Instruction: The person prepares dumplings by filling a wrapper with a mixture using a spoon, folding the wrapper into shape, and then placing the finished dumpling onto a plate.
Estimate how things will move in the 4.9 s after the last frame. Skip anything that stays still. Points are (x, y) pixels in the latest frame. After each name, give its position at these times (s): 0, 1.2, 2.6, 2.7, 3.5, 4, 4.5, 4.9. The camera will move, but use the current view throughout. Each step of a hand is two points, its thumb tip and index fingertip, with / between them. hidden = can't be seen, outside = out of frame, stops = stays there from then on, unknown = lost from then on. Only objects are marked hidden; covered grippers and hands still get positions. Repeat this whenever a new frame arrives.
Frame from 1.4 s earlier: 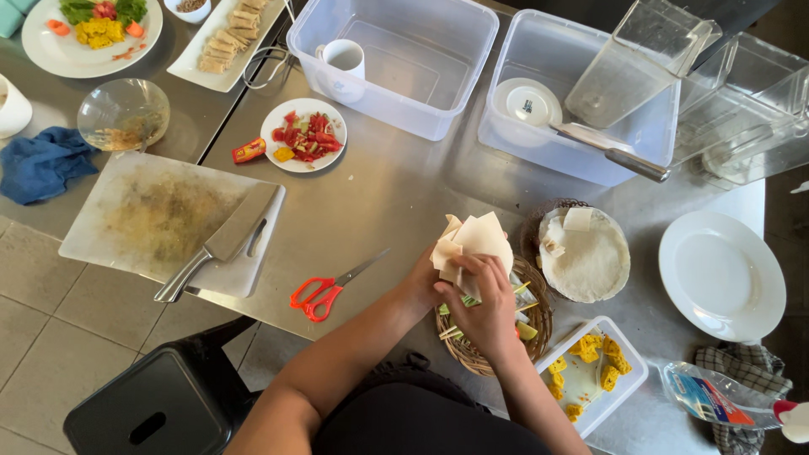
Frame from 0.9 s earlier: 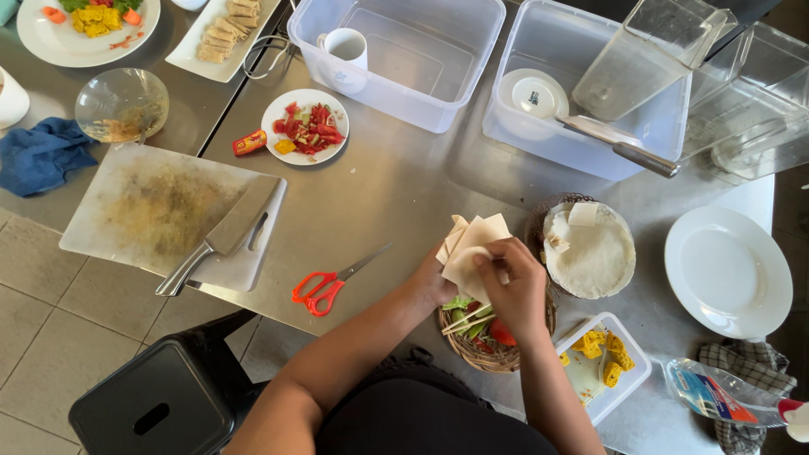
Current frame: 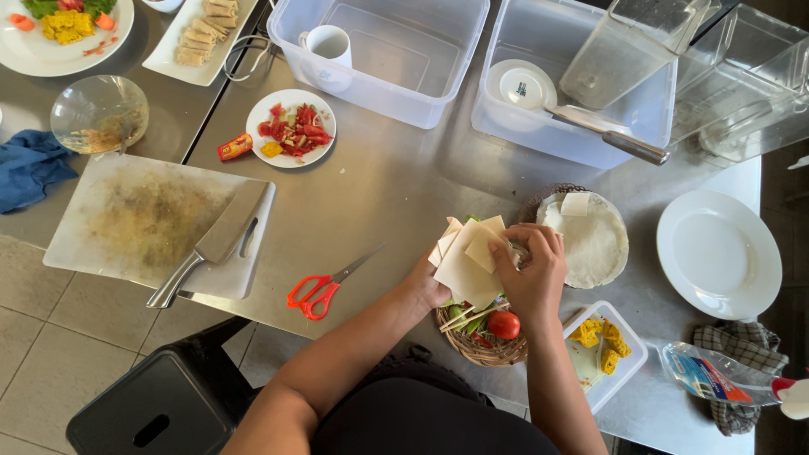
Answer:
stack of square dumpling wrappers: (470, 259) (473, 267) (468, 242) (471, 245) (482, 234) (489, 237) (489, 239) (495, 223)
left hand: (448, 230)/(482, 234) (470, 236)/(480, 239) (456, 221)/(455, 220) (459, 225)/(455, 221) (459, 222)/(485, 230) (469, 238)/(489, 241) (468, 238)/(489, 242) (483, 244)/(495, 220)
right hand: (497, 244)/(508, 234) (499, 261)/(516, 243) (474, 250)/(474, 235) (485, 249)/(484, 236) (481, 262)/(495, 236) (488, 248)/(492, 240) (488, 248)/(492, 241) (487, 246)/(498, 244)

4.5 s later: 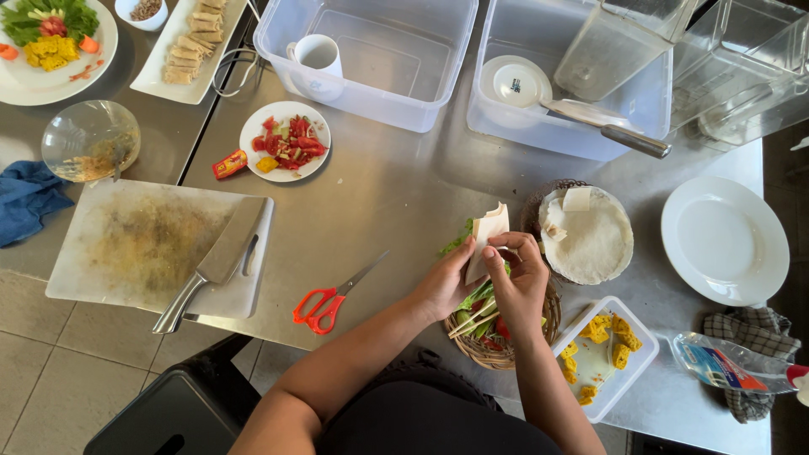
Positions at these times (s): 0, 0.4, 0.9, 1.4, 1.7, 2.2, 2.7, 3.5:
stack of square dumpling wrappers: (488, 239) (494, 223) (489, 236) (483, 244) (478, 234) (524, 265) (598, 283) (602, 230)
left hand: (467, 239)/(488, 241) (482, 245)/(494, 219) (473, 240)/(492, 230) (464, 246)/(476, 240) (463, 241)/(479, 244) (514, 260)/(518, 252) (587, 284)/(589, 260) (571, 286)/(577, 282)
right hand: (487, 249)/(491, 242) (487, 247)/(498, 244) (501, 242)/(498, 248) (517, 241)/(517, 239) (482, 256)/(481, 250) (546, 269)/(544, 251) (611, 281)/(608, 262) (610, 226)/(620, 203)

